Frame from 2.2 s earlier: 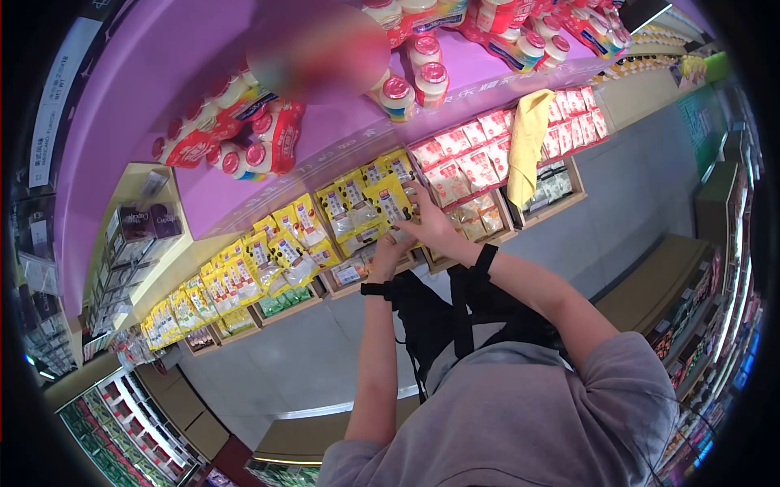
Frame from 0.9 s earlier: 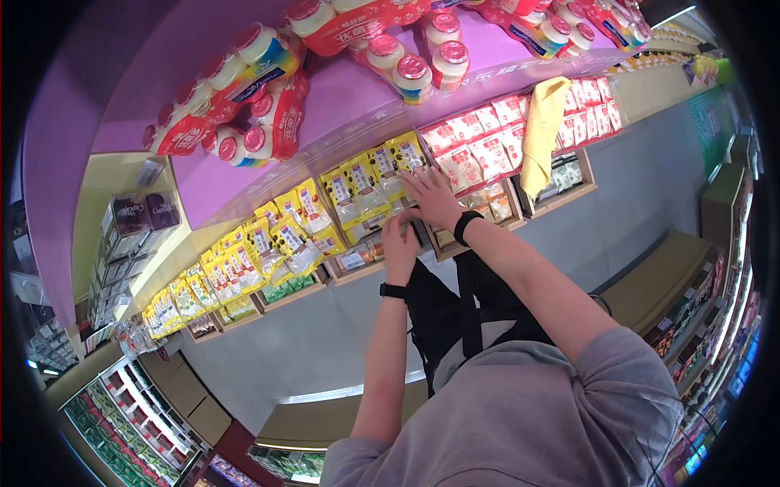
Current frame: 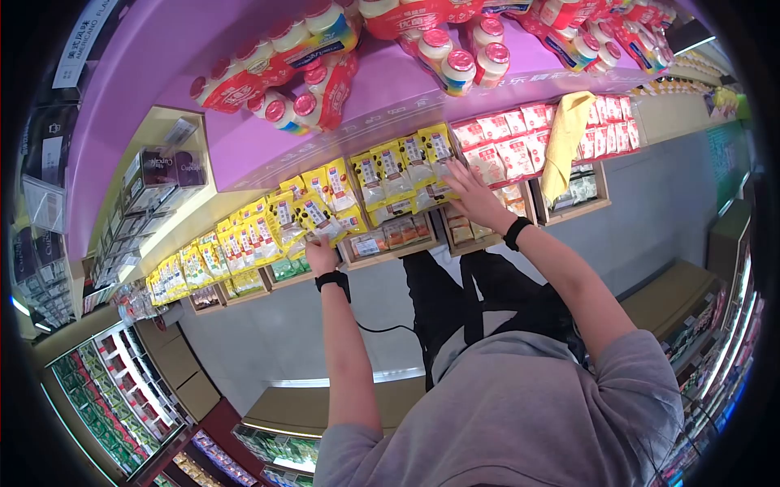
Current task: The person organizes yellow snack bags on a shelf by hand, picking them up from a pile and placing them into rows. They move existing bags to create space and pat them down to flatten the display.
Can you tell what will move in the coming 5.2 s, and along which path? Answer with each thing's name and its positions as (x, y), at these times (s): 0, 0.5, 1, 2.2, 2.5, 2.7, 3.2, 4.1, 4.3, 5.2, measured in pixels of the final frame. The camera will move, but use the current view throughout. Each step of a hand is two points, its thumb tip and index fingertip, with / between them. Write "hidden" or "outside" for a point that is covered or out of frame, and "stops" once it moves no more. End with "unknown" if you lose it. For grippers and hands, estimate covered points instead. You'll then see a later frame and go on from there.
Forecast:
yellow snack bag with black dots: (319, 222) (406, 225) (402, 214) (391, 207) stops
yellow snack bag with black dots: hidden (311, 227) (311, 227) (311, 219) (312, 218) (311, 217) (364, 211) (445, 231) (451, 245) (439, 227)
left hand: (326, 235)/(320, 244) (401, 250)/(392, 253) (380, 220)/(367, 208) (333, 230)/(310, 229) (326, 225)/(317, 221) (328, 222)/(321, 216) (374, 234)/(368, 228) (441, 255)/(426, 264) (445, 256)/(430, 261) (417, 237)/(416, 231)
right hand: (453, 201)/(445, 177) (408, 210)/(412, 186) (426, 203)/(430, 199) (421, 228)/(413, 212) (424, 233)/(416, 221) (428, 233)/(419, 220) (406, 216)/(394, 221) (454, 221)/(433, 216) (448, 205)/(431, 200) (452, 215)/(449, 211)

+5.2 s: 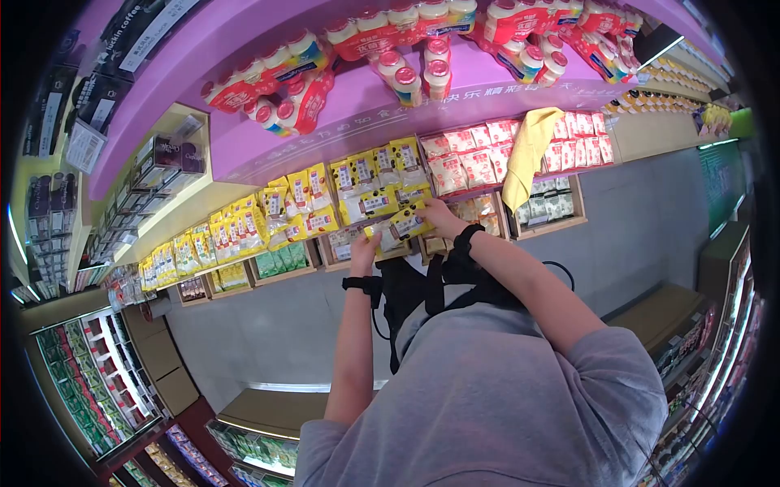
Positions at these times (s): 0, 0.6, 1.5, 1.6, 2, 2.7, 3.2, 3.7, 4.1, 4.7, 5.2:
yellow snack bag with black dots: (400, 226) (404, 194) stops
yellow snack bag with black dots: (275, 208) (275, 208) (275, 208) (275, 208) (273, 210) (274, 204) (346, 208) (362, 198) (376, 204) (345, 183) (338, 178)
left hand: (378, 233)/(379, 228) (384, 198)/(374, 192) (347, 215)/(331, 201) (314, 222)/(298, 211) (274, 231)/(258, 225) (274, 216)/(270, 219) (349, 227)/(337, 219) (375, 214)/(374, 211) (369, 215)/(379, 216) (323, 227)/(329, 225) (314, 293)/(319, 291)
right hand: (411, 215)/(409, 212) (407, 223)/(398, 198) (392, 225)/(387, 195) (383, 231)/(375, 203) (367, 235)/(367, 206) (360, 231)/(352, 210) (338, 185)/(333, 186) (350, 190)/(347, 181) (371, 196)/(373, 194) (351, 186)/(354, 166) (333, 201)/(334, 179)

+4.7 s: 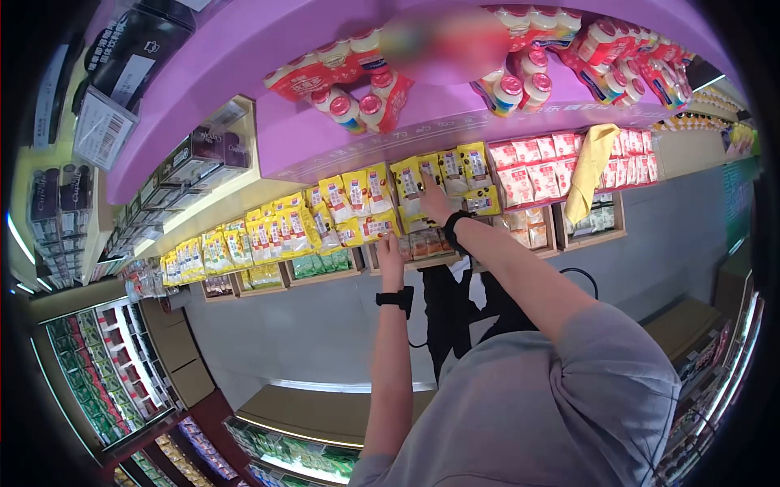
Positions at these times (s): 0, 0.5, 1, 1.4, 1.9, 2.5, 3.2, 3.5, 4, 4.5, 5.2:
yellow snack bag with black dots: (323, 226) (323, 226) (312, 230) (310, 224) (294, 230) (428, 226) (446, 206) (434, 178) stops
left hand: (390, 235)/(394, 232) (372, 304)/(375, 300) (328, 246)/(308, 242) (324, 232)/(302, 234) (300, 243)/(287, 238) (428, 236)/(439, 229) (444, 223)/(442, 224) (423, 243)/(422, 237) (393, 262)/(391, 255) (419, 228)/(415, 205) (343, 237)/(309, 235)
right hand: (419, 191)/(422, 170) (397, 207)/(400, 183) (392, 210)/(401, 184) unknown

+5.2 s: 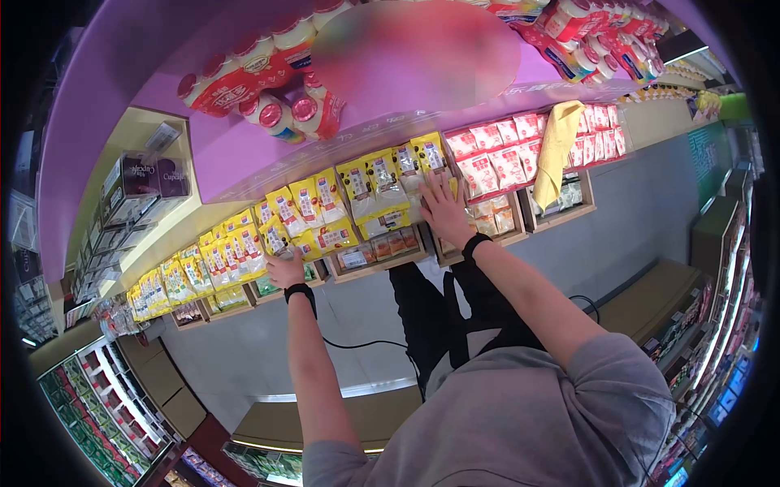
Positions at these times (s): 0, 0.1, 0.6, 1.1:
yellow snack bag with black dots: (278, 241) (276, 240) (311, 238) (418, 169)
left hand: (299, 251)/(264, 254) (298, 250)/(266, 254) (328, 251)/(302, 253) (436, 195)/(414, 171)
right hand: (425, 207)/(426, 182) (429, 211)/(429, 186) (422, 220)/(421, 192) (424, 168)/(423, 157)

